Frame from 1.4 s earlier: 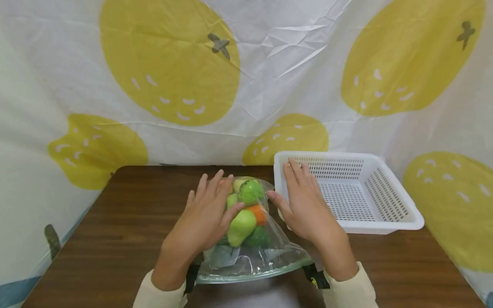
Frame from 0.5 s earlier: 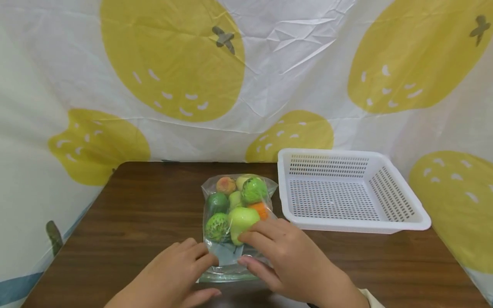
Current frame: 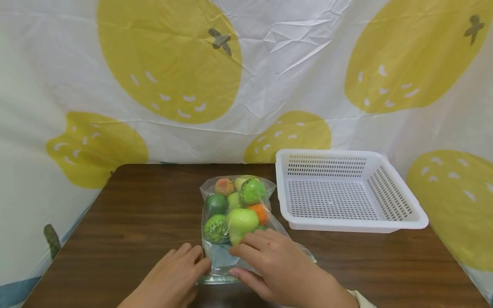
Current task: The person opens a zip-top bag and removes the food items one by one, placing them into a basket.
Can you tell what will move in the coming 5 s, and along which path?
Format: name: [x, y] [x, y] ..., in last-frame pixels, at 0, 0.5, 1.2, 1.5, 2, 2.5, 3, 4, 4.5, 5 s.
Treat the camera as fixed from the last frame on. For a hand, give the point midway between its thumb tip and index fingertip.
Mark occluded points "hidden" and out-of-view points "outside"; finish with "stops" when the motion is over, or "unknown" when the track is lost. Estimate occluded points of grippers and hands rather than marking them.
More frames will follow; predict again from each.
clear zip-top bag of fruit: [243, 233] [243, 233] [246, 214] [247, 204] [246, 200] [245, 200] [243, 200] [235, 203] stops
light green pear: [242, 224] [242, 224] [251, 212] hidden hidden hidden hidden [237, 199] [235, 206] [237, 204]
left hand: [200, 272] [200, 269] [214, 237] [220, 222] [221, 215] [219, 218] [212, 217] [196, 209] [192, 208] [188, 206]
right hand: [228, 256] [229, 255] [215, 238] [214, 218] [217, 210] [219, 215] [222, 214] [229, 210] [235, 208] [242, 203]

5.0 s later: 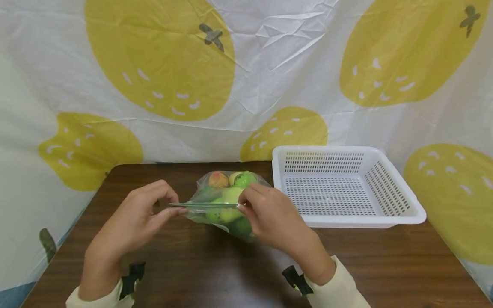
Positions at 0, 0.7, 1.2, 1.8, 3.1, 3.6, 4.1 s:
clear zip-top bag of fruit: [227, 204] [224, 200] [223, 198] [224, 196] stops
light green pear: [231, 204] [231, 198] [231, 195] [229, 192] stops
dark green avocado: [240, 227] [242, 217] [241, 215] [240, 212] [238, 208] stops
left hand: [183, 206] [177, 202] [173, 201] [167, 199] [161, 197] [162, 198] [168, 202]
right hand: [237, 202] [244, 194] [248, 191] [254, 186] [271, 176] stops

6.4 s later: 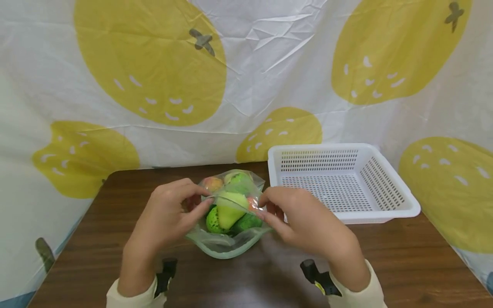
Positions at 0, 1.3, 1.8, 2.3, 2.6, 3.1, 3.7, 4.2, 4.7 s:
light green pear: [230, 209] [226, 219] [225, 219] [224, 220] [223, 220] [223, 223] [219, 231] [224, 233] [235, 244]
left hand: [210, 197] [214, 195] [213, 195] [213, 204] [204, 216] [197, 212] [194, 207] stops
right hand: [253, 209] [223, 212] [222, 207] [221, 206] [221, 207] [223, 212] [217, 221] [223, 227] [230, 235]

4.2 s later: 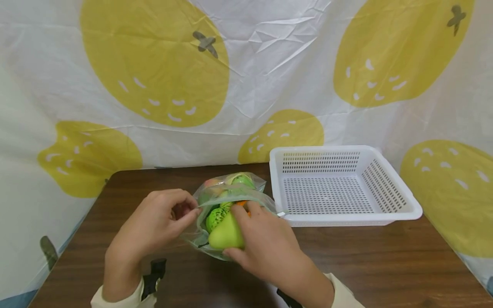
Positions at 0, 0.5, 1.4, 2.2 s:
light green pear: [226, 234] [238, 245] [276, 183] [293, 166]
right hand: [226, 228] [233, 235] [273, 184] [284, 160]

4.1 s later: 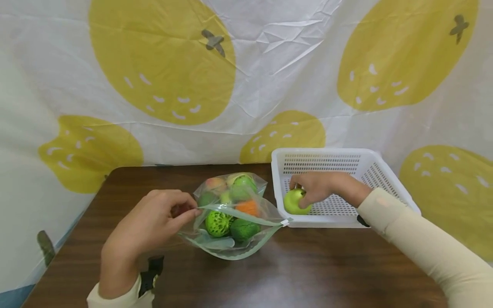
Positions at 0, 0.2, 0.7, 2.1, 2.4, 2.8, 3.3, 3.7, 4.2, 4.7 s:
right hand: [290, 196] [290, 198] [291, 202] [278, 171] [269, 177] [248, 213] [223, 232] [220, 225] [222, 213] [227, 214]

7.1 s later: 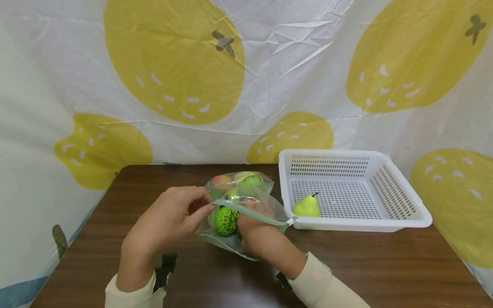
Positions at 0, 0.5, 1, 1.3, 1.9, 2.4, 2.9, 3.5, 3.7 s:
dark green avocado: hidden [236, 231] [235, 232] [233, 235] [234, 238] [238, 238] [255, 216] [278, 167] [291, 144]
right hand: [243, 219] [239, 219] [234, 227] [234, 232] [235, 234] [235, 232] [248, 214] [270, 167] [279, 146]

